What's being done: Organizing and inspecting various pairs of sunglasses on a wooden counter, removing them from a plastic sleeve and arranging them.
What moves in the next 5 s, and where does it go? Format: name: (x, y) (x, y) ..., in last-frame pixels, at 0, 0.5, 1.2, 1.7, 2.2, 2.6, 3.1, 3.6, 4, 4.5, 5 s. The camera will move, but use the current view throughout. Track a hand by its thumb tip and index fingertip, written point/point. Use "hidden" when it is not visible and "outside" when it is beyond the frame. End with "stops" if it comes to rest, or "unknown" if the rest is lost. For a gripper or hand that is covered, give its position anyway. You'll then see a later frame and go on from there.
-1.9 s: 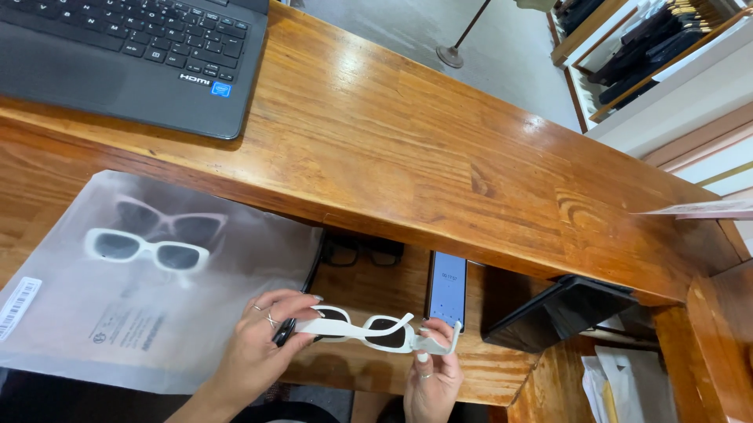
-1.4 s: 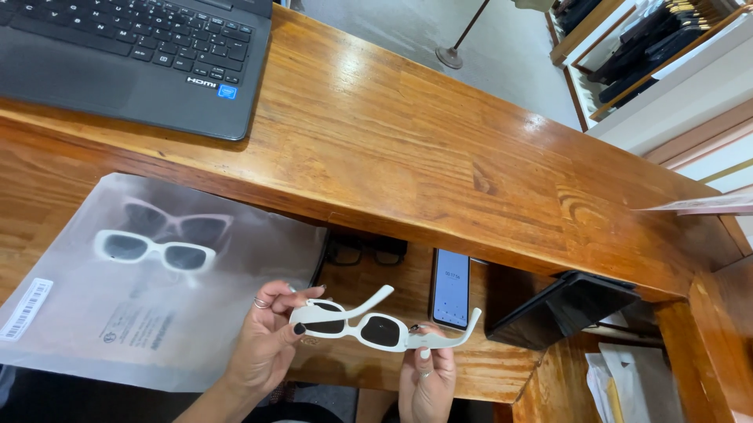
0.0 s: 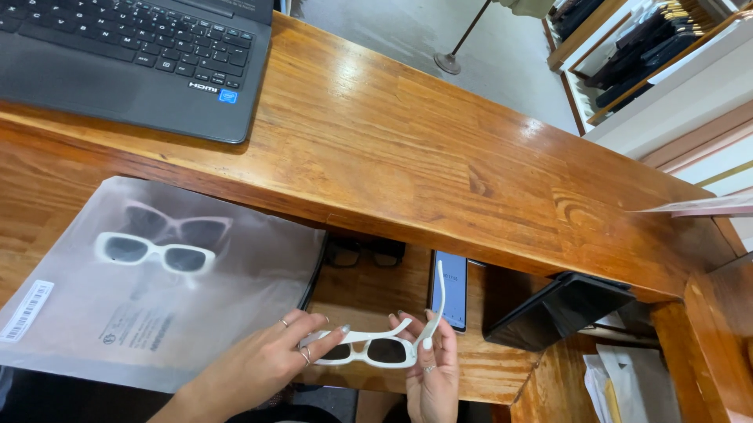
white rectangular sunglasses: (360, 350) (361, 363) (368, 350) (370, 323) (275, 319) (173, 292) (115, 291) stops
black square sunglasses: (365, 251) (365, 251) (365, 251) (365, 251) (365, 251) (365, 251) (365, 251) (358, 256) (361, 302) (350, 336) (352, 340)
left hand: (302, 349)/(340, 331) (322, 360)/(336, 337) (330, 343)/(335, 310) (273, 349)/(282, 327) (275, 347)/(295, 309) (273, 354)/(297, 313) (256, 342)/(272, 302) (296, 350)/(310, 338) (328, 326)/(328, 300) (335, 341)/(341, 324) (328, 344)/(333, 336)
right hand: (427, 340)/(427, 315) (386, 377)/(369, 333) (413, 356)/(399, 338) (416, 342)/(405, 327) (324, 325)/(311, 315) (214, 291)/(210, 278) (228, 298)/(218, 275) (366, 269)/(366, 249) (374, 308)/(369, 301) (359, 331)/(358, 343) (395, 355)/(416, 315)

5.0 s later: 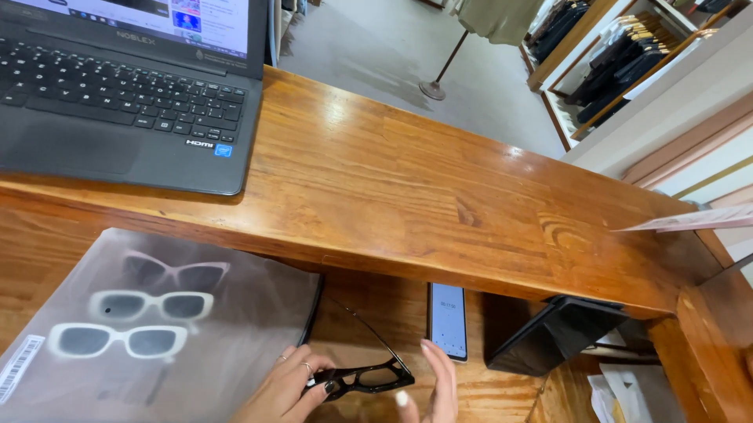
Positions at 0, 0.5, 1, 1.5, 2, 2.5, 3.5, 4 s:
black square sunglasses: (354, 377) (353, 383) (368, 368) (393, 379) (385, 375) (363, 372) (384, 348) (364, 381)
left hand: (330, 383)/(335, 374) (325, 380)/(331, 360) (324, 380)/(327, 354) (334, 390)/(341, 366) outside/(366, 379) (321, 392)/(324, 367) (321, 376)/(308, 348) (262, 398)/(276, 381)
right hand: (397, 391)/(416, 348) (432, 372)/(413, 355) (443, 391)/(436, 374) (447, 409)/(456, 374) (443, 393)/(444, 354) (388, 407)/(394, 375) (427, 363)/(419, 355) (417, 367)/(417, 362)

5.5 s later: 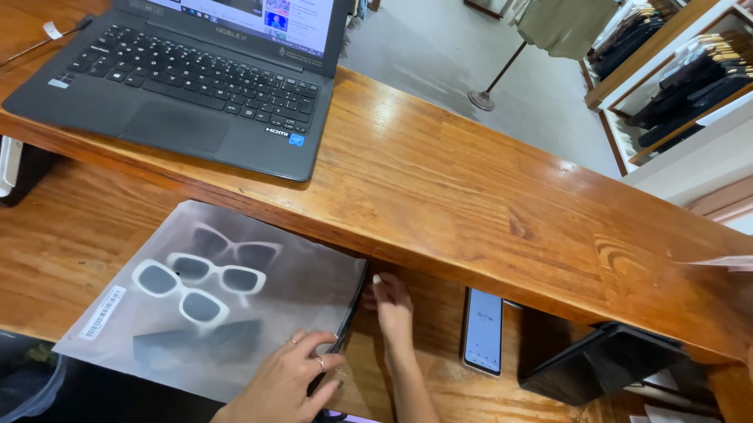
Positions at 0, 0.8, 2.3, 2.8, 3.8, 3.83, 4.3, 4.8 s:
left hand: (331, 383)/(343, 362) (358, 251)/(353, 252) outside outside (310, 410)/(289, 420) (320, 409)/(293, 414) (316, 365)/(315, 362) (329, 351)/(331, 333)
right hand: (376, 283)/(374, 279) (354, 298)/(353, 299) (322, 416)/(301, 411) (350, 327)/(342, 326) (338, 358)/(337, 359) (337, 359)/(338, 360) (328, 351)/(341, 362) (338, 340)/(334, 346)

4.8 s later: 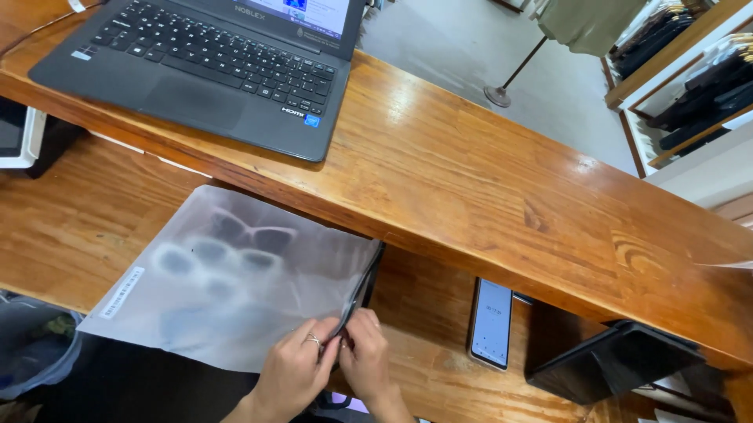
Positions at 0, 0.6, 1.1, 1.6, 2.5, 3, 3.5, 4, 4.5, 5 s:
white rectangular sunglasses: (198, 274) (198, 274) (198, 274) (198, 274) (198, 274) (198, 274) (198, 274) (198, 274) (222, 329) (387, 318)
black square sunglasses: (208, 325) (214, 324) (264, 323) (321, 323) (399, 323) (420, 279) (422, 274) stops
left hand: (334, 337)/(336, 319) (326, 352)/(340, 330) (314, 341)/(323, 323) (313, 336)/(321, 314) (340, 347)/(335, 313) (324, 365)/(331, 356) (325, 350)/(334, 323) (335, 361)/(351, 330) (324, 354)/(339, 325) (314, 335)/(316, 307)
right hand: (344, 327)/(339, 332) (254, 326)/(222, 320) (298, 335)/(291, 315) (332, 348)/(337, 315) (392, 350)/(415, 322) (421, 301)/(438, 273) (407, 303)/(416, 284) (281, 299)/(260, 280) (275, 309)/(261, 292) (418, 353)/(409, 334)

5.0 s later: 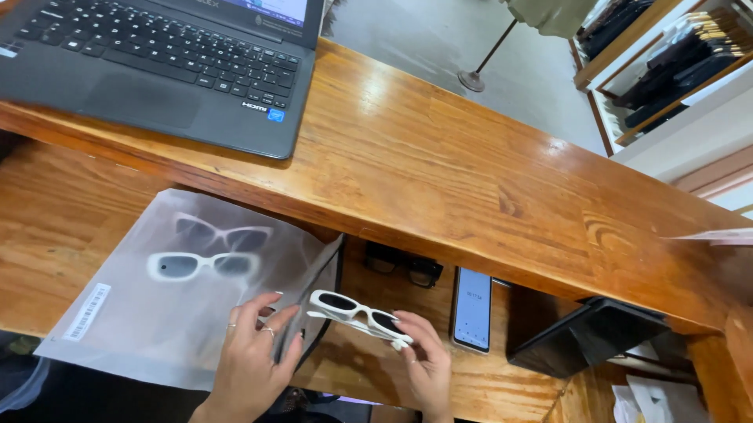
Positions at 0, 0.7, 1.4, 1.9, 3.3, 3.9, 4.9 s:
white rectangular sunglasses: (361, 315) (384, 331) (400, 301) (394, 296) stops
white rectangular sunglasses: (205, 263) (205, 263) (205, 263) (205, 263) (314, 305) (391, 334) (385, 327)
left hand: (295, 334)/(295, 306) (337, 332)/(338, 307) (328, 351)/(333, 341) (307, 336)/(311, 316) (275, 330)/(295, 295) (318, 332)/(306, 300) (307, 326)/(316, 322)
right hand: (402, 344)/(392, 325) (421, 371)/(424, 336) (423, 317)/(432, 303) (411, 312)/(413, 293) (336, 335)/(341, 306) (412, 367)/(423, 332) (238, 251)/(247, 248)

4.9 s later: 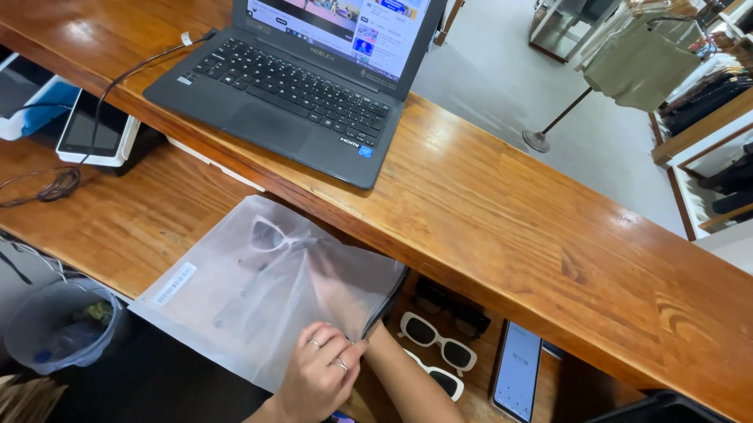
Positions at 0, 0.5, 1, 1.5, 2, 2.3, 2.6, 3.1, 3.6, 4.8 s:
black square sunglasses: (451, 308) (451, 308) (451, 308) (451, 308) (451, 308) (451, 308) (451, 308) (451, 308) (451, 308) (465, 338)
pink cat-eye sunglasses: (289, 242) (293, 261) (354, 335) (427, 377) (417, 386) (416, 389) (407, 402) (402, 408) (409, 402) (409, 402)
frosted plastic zip sleeve: (271, 295) (264, 292) (258, 288) stops
left hand: (355, 349)/(364, 347) (347, 348)/(355, 340) (333, 335)/(341, 324) (373, 364)/(378, 329) (380, 367)/(386, 367) (376, 363)/(388, 366) (377, 373)/(384, 362) (370, 416)/(384, 369) (383, 419)/(391, 367) (385, 379)/(396, 356)
right hand: (303, 266)/(308, 265) (304, 279)/(328, 305) (358, 335)/(358, 328) (464, 392)/(470, 375) (454, 382)/(457, 365) (451, 379)/(452, 365) (443, 413)/(450, 397) outside/(445, 410) (476, 394)/(481, 386) (472, 344)/(468, 336)

